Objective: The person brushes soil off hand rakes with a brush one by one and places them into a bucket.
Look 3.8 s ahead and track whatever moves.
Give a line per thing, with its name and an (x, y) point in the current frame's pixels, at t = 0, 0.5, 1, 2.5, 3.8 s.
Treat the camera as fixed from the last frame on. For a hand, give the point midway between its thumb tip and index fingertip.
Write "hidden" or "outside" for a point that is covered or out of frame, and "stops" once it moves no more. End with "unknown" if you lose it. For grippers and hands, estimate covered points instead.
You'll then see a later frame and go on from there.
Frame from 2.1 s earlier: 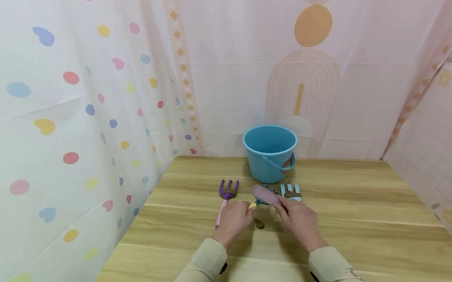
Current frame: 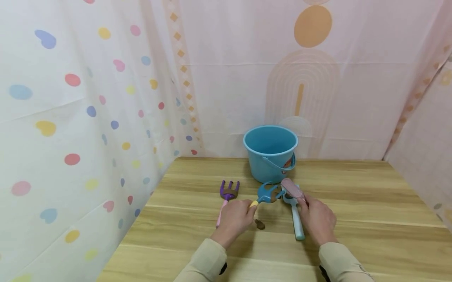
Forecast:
pink scrubbing brush: (295, 191) (274, 197) (277, 197) (276, 195) (280, 194)
right hand: (288, 195) (271, 199) (272, 201) (273, 198) (275, 199)

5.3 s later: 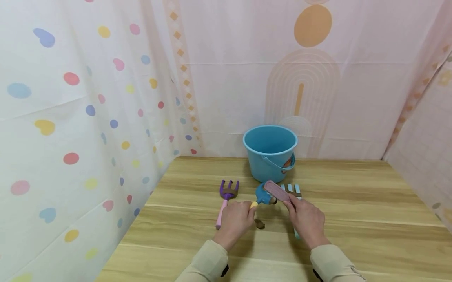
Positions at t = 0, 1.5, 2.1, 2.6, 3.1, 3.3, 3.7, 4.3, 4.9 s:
pink scrubbing brush: (280, 193) (271, 196) (277, 195) (280, 193) (283, 190) (280, 190) (274, 199) (276, 192) (280, 188)

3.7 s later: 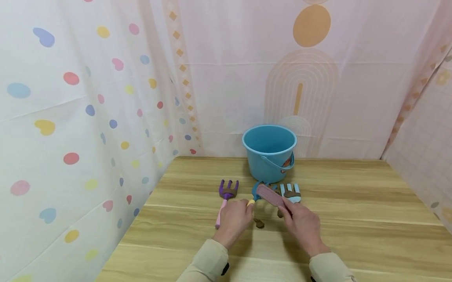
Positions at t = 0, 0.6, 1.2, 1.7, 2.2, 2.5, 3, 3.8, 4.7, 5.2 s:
pink scrubbing brush: (273, 198) (275, 192) (280, 187) (283, 184) (283, 186) (289, 186) (272, 191) (278, 185) stops
right hand: (269, 202) (272, 197) (276, 192) (278, 190) (279, 192) (283, 191) (268, 195) (274, 191) stops

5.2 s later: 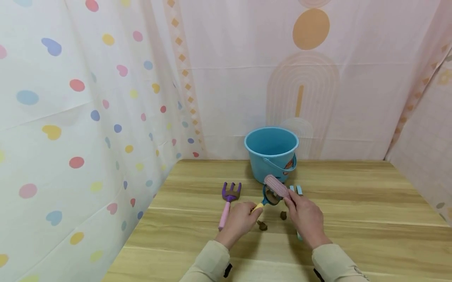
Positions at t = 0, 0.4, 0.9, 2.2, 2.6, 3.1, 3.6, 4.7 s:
blue hand rake with yellow handle: (263, 203) (260, 202) (258, 200) (258, 203) (257, 205) (252, 205) (246, 204) (242, 155)
pink scrubbing brush: (280, 189) (280, 189) (280, 195) (281, 189) (280, 197) (287, 192) (285, 196) (289, 198)
left hand: (248, 212) (246, 208) (245, 206) (242, 212) (241, 214) (236, 213) (231, 209) (223, 166)
right hand: (275, 194) (275, 194) (275, 199) (276, 196) (276, 202) (282, 197) (280, 202) (284, 206)

